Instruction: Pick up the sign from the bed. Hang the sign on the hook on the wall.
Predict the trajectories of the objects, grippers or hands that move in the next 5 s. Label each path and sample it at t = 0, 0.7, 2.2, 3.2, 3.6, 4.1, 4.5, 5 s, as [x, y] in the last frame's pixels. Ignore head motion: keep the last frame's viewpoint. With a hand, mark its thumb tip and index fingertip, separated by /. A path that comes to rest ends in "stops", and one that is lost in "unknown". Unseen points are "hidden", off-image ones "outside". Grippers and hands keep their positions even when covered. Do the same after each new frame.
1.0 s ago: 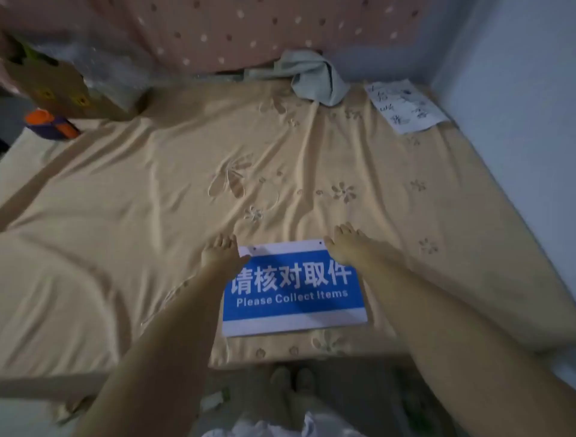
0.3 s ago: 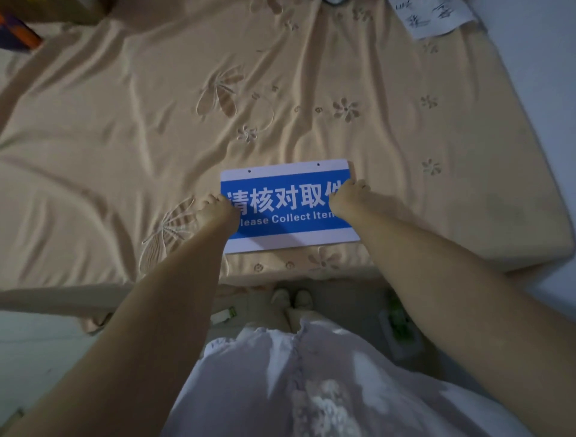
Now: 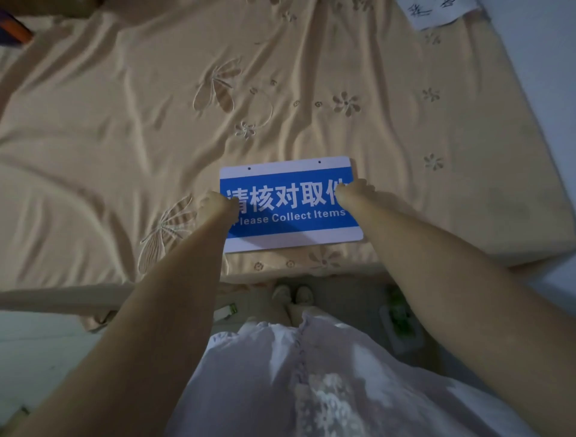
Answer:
blue and white sign: [289, 204] [332, 149] outside hidden hidden hidden hidden hidden
left hand: [232, 198]/[216, 202] [256, 114]/[259, 117] outside unknown
right hand: [341, 183]/[354, 191] [410, 140]/[404, 158] unknown

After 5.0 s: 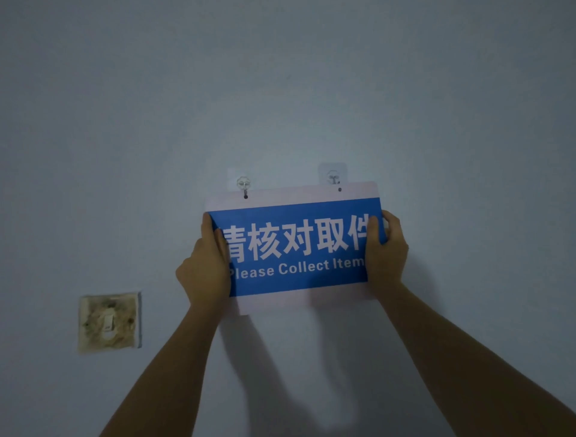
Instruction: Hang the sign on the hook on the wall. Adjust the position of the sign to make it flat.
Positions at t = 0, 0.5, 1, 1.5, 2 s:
left hand: [215, 231]/[202, 213] [216, 233]/[201, 216] [219, 235]/[203, 209] [255, 275]/[255, 249] [270, 311]/[262, 279]
right hand: [374, 218]/[379, 212] [373, 208]/[377, 203] [375, 222]/[379, 216] [345, 262]/[347, 236] [327, 295]/[326, 267]

